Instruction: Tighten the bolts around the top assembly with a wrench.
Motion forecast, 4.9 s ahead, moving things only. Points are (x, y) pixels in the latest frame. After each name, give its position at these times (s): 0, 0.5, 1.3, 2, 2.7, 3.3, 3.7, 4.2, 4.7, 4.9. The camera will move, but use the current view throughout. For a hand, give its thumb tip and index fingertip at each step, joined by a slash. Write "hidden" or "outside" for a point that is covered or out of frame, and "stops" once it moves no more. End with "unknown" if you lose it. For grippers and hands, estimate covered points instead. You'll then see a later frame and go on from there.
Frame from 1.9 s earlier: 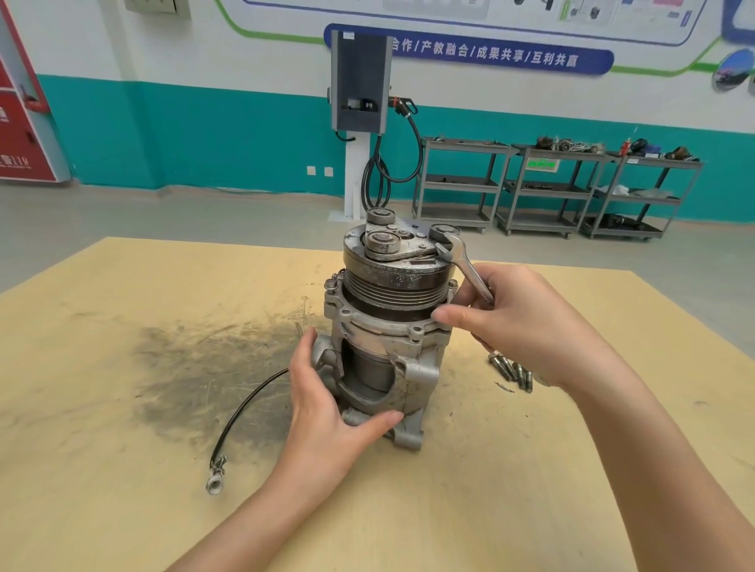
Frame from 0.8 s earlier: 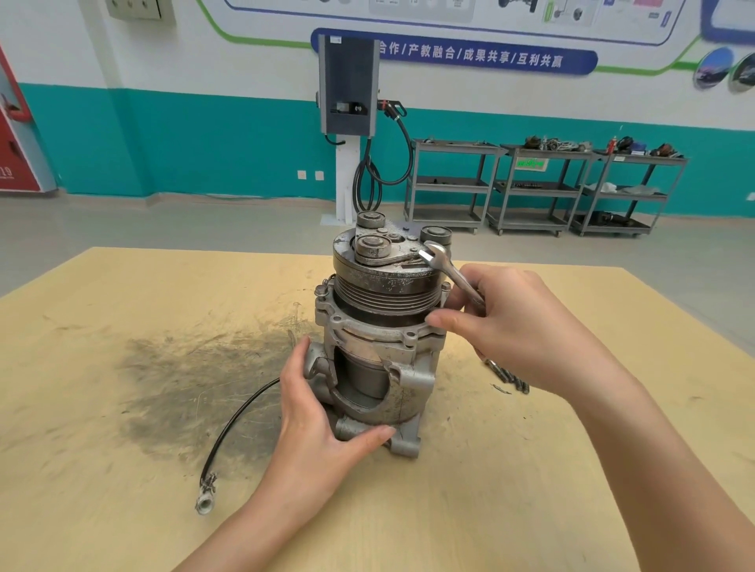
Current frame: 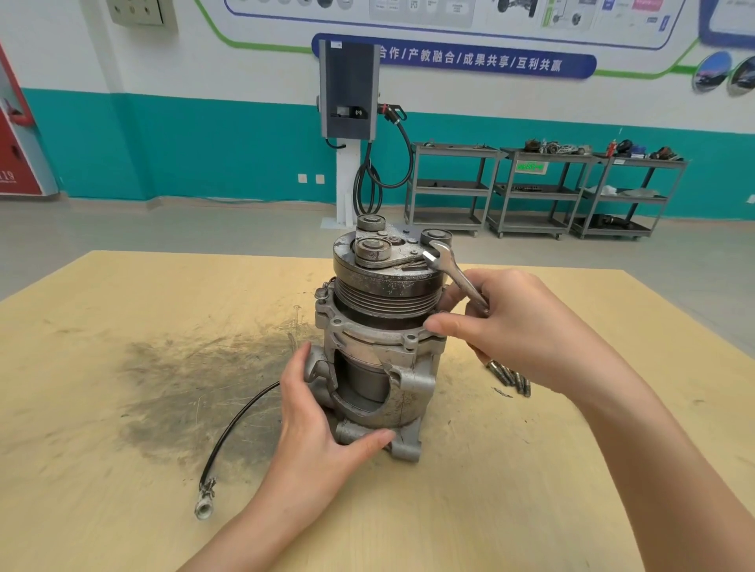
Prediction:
silver double open-end wrench: (475, 297) (475, 297) (477, 297) (456, 285) (474, 297) (471, 302) (481, 306) (478, 308) (482, 305) (482, 300)

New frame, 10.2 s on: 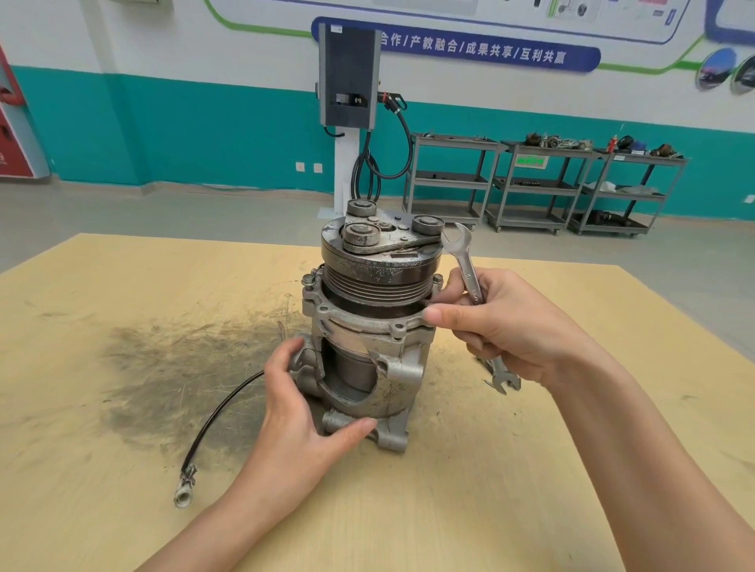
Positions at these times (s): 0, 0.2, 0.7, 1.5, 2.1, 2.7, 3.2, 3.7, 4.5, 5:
silver double open-end wrench: (475, 292) (475, 288) (473, 291) (482, 293) (481, 294) (471, 293) (535, 256) (532, 282) (479, 280) (467, 268)
right hand: (425, 321)/(441, 313) (414, 319)/(437, 311) (413, 322)/(443, 311) (427, 322)/(430, 311) (425, 319)/(438, 311) (411, 314)/(439, 314) (550, 203)/(496, 246) (528, 214)/(484, 260) (487, 251)/(469, 268) (469, 236)/(460, 258)

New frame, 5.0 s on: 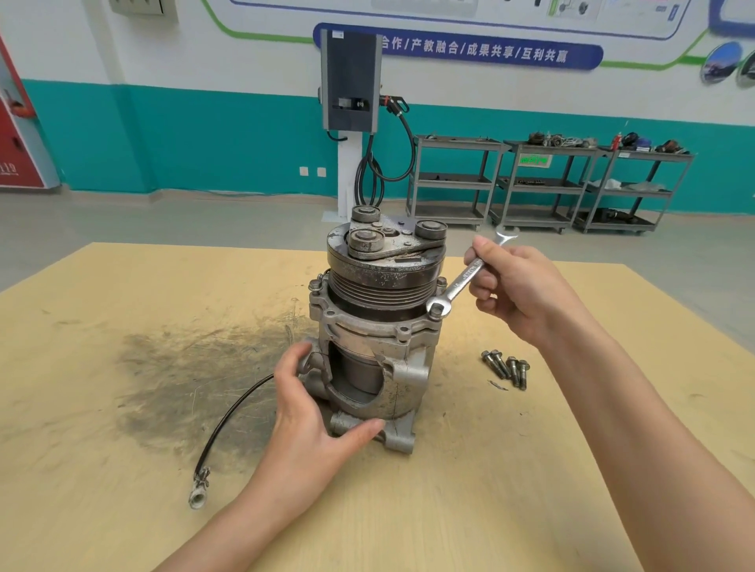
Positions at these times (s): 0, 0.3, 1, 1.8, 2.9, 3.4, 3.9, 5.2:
silver double open-end wrench: (471, 271) (456, 275) (520, 305) (345, 347) (481, 280) (514, 356) (533, 260) (461, 282)
hex-head flange bolt: (435, 311) (437, 311) (437, 312) hidden (438, 313) (429, 313) (417, 315) (439, 314)
right hand: (472, 239)/(463, 261) (447, 242)/(449, 263) (535, 279)/(512, 294) (360, 325)/(375, 345) (499, 247)/(478, 272) (488, 308)/(475, 331) (513, 229)/(478, 277) (450, 258)/(452, 278)

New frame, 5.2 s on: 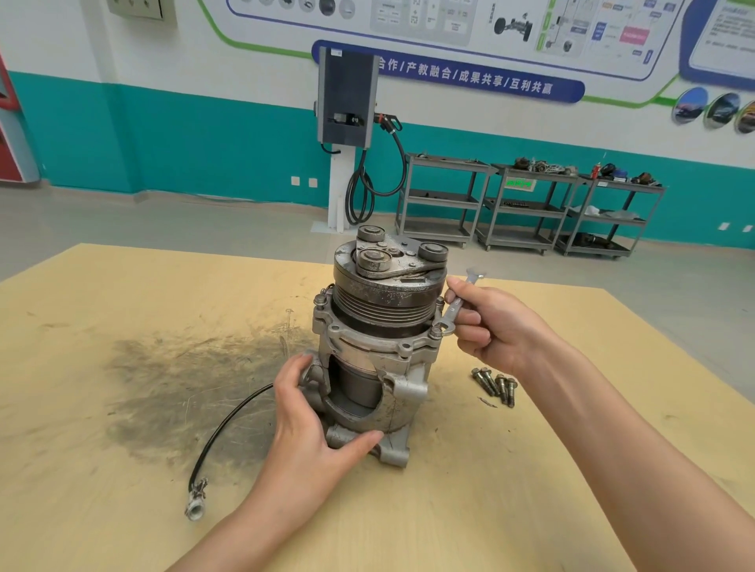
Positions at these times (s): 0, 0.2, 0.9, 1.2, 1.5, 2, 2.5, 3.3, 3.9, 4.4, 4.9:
silver double open-end wrench: (458, 302) (464, 302) (526, 368) (423, 387) (447, 376) (483, 297) (461, 292) (456, 375) (479, 295) (505, 332) (515, 322)
right hand: (447, 278)/(450, 297) (457, 276)/(456, 297) (489, 331)/(485, 349) (407, 345)/(435, 368) (409, 331)/(414, 357) (483, 278)/(472, 301) (455, 273)/(452, 298) (430, 343)/(435, 348) (474, 272)/(459, 299) (495, 308)/(475, 328) (497, 294)/(478, 322)

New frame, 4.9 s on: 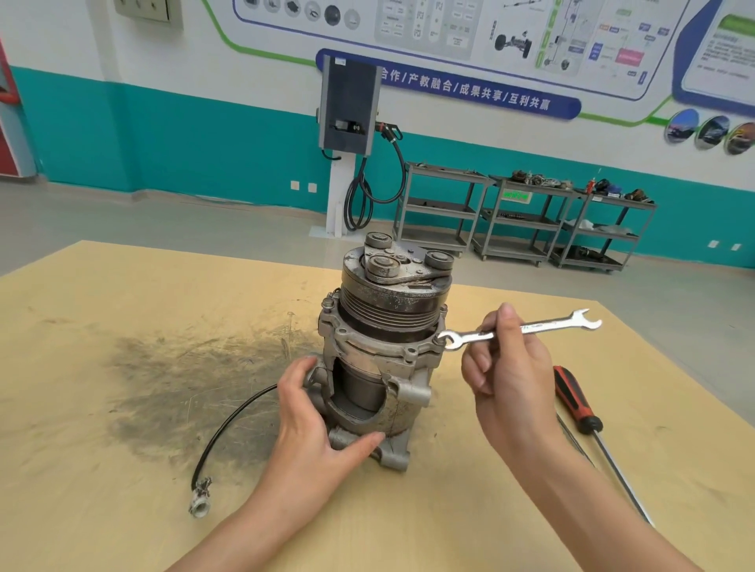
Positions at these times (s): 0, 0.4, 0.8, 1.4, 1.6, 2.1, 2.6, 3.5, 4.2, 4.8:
silver double open-end wrench: (517, 330) (512, 323) (525, 346) (520, 383) (447, 383) (446, 360) (495, 308) (481, 314) (491, 367) (487, 302)
right hand: (500, 303)/(482, 329) (494, 295)/(475, 322) (513, 326)/(477, 341) (479, 336)/(469, 355) (422, 339)/(435, 364) (416, 328)/(442, 350) (491, 292)/(471, 317) (473, 293)/(464, 318) (443, 337)/(444, 355) (483, 283)/(462, 314)

